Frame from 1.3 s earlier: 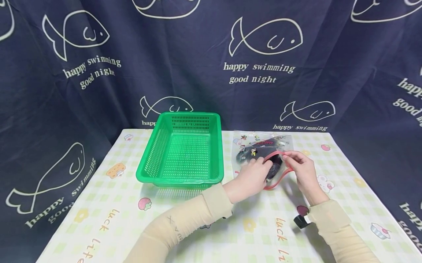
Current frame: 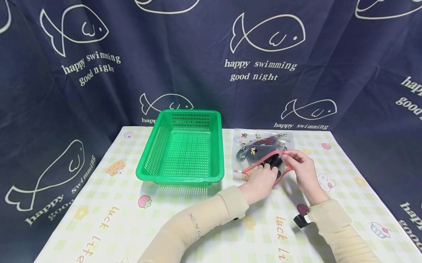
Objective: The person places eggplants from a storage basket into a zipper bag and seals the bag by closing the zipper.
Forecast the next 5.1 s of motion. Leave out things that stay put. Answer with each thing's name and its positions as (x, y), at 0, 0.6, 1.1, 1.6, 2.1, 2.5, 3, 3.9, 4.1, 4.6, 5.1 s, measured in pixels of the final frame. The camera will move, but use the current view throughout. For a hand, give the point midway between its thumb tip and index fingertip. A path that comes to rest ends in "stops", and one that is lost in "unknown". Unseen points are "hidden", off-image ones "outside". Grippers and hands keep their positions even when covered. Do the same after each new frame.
dark purple eggplant with green stem: (278, 175) (278, 173) (277, 175) (274, 175) (271, 177) (269, 179) (269, 179) (271, 177) (271, 176) (273, 173) (275, 170)
left hand: (277, 177) (280, 177) (277, 177) (274, 182) (268, 191) (264, 198) (265, 196) (265, 192) (267, 190) (270, 186) (271, 184)

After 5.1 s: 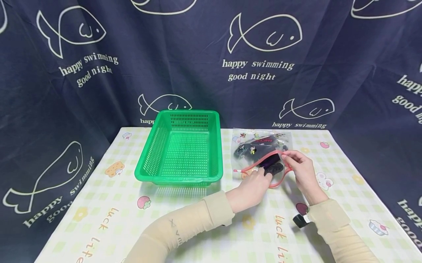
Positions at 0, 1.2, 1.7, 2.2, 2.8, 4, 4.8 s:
dark purple eggplant with green stem: (274, 169) (275, 162) (276, 160) (277, 158) (278, 158) (283, 162) (283, 162)
left hand: (269, 183) (275, 174) (277, 173) (279, 171) (279, 169) (259, 171) (250, 172)
right hand: (287, 154) (287, 155) (287, 154) (287, 154) (287, 154) (290, 155) (299, 160)

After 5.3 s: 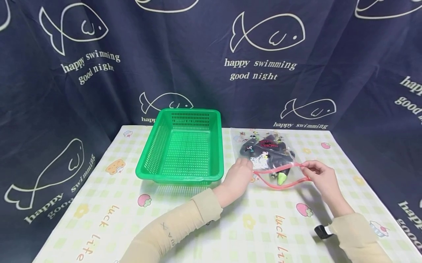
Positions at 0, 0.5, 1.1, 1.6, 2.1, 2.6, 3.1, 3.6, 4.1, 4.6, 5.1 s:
right hand: (306, 167) (308, 164) (266, 167) (255, 170) (254, 171) (261, 173) (263, 172) (261, 173) (265, 177) (272, 179) (277, 180)

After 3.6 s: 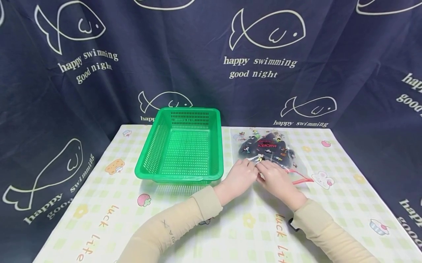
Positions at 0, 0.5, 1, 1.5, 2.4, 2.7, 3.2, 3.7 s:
right hand: (261, 173) (265, 176) (272, 178) (277, 179) (285, 180) (290, 180) (299, 182) unknown

